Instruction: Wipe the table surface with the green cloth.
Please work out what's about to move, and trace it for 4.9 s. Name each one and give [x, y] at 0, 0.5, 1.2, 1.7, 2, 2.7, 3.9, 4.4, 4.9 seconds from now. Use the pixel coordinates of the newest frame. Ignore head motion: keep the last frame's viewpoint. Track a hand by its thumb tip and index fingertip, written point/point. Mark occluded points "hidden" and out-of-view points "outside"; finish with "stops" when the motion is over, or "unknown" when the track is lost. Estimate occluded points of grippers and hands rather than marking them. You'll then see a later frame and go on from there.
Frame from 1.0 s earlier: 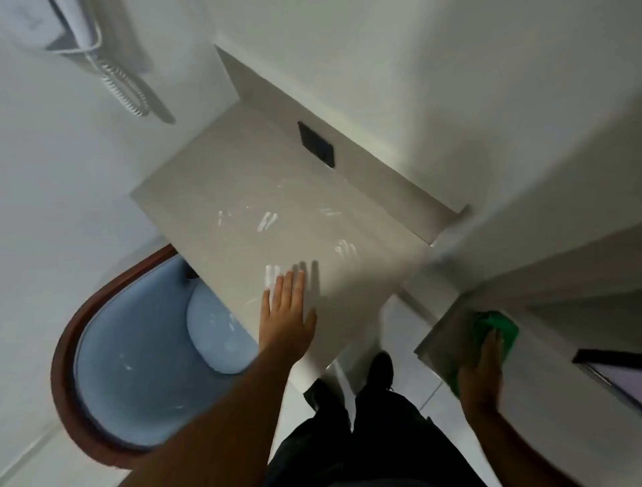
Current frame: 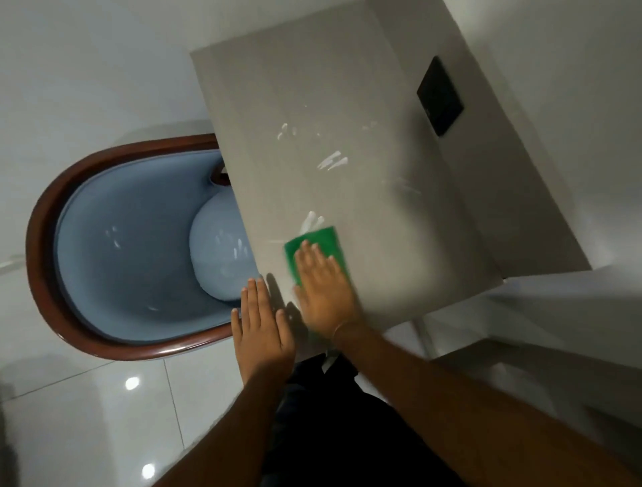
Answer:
green cloth: [317, 263] [401, 248] [290, 287] [394, 184] [325, 108] [374, 118] [391, 143] [461, 282] [356, 244]
left hand: [277, 312]/[258, 282] [280, 301]/[259, 274] [257, 282]/[236, 260] [277, 259]/[256, 234] [271, 249]/[249, 227] [278, 214]/[253, 192] [324, 202]/[302, 178] [342, 210]/[324, 182] [261, 238]/[239, 207]
right hand: [299, 284]/[306, 250] [391, 253]/[397, 224] [287, 312]/[269, 279] [381, 179]/[393, 154] [309, 113]/[314, 87] [362, 119]/[365, 95] [383, 151]/[383, 126] [443, 281]/[455, 265] [350, 252]/[346, 230]

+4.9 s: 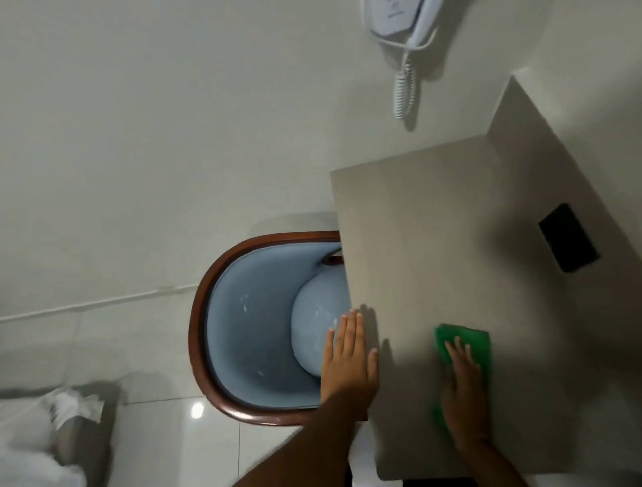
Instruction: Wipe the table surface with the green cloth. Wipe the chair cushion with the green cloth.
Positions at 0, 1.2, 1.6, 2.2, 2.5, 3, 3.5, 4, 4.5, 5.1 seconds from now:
green cloth: [461, 367] [239, 317] [280, 384] [245, 293] [276, 312] [329, 311] [343, 325] [300, 313] [316, 367] [317, 286]
left hand: [372, 347]/[356, 313] [209, 327]/[203, 301] [207, 326]/[202, 300] [209, 328]/[199, 300] [212, 326]/[202, 300] [228, 341]/[213, 306] [229, 343]/[218, 306] [228, 345]/[218, 308] [228, 347]/[220, 310] [254, 312]/[249, 277]
right hand: [454, 376]/[451, 349] [226, 317]/[246, 302] [269, 376]/[278, 367] [243, 291]/[250, 290] [279, 308]/[283, 301] [319, 314]/[325, 296] [339, 330]/[345, 313] [300, 329]/[294, 316] [319, 378]/[310, 368] [321, 281]/[324, 265]

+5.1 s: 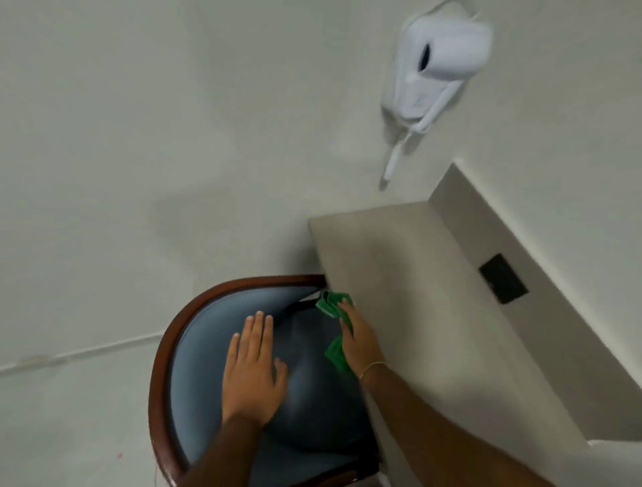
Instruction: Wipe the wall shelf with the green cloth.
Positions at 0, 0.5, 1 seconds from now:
green cloth: [335, 326] [529, 232] [602, 473]
left hand: [277, 361]/[265, 320] [485, 273]/[474, 215] [552, 436]/[559, 382]
right hand: [342, 321]/[340, 304] [546, 231]/[541, 205] [623, 479]/[621, 453]

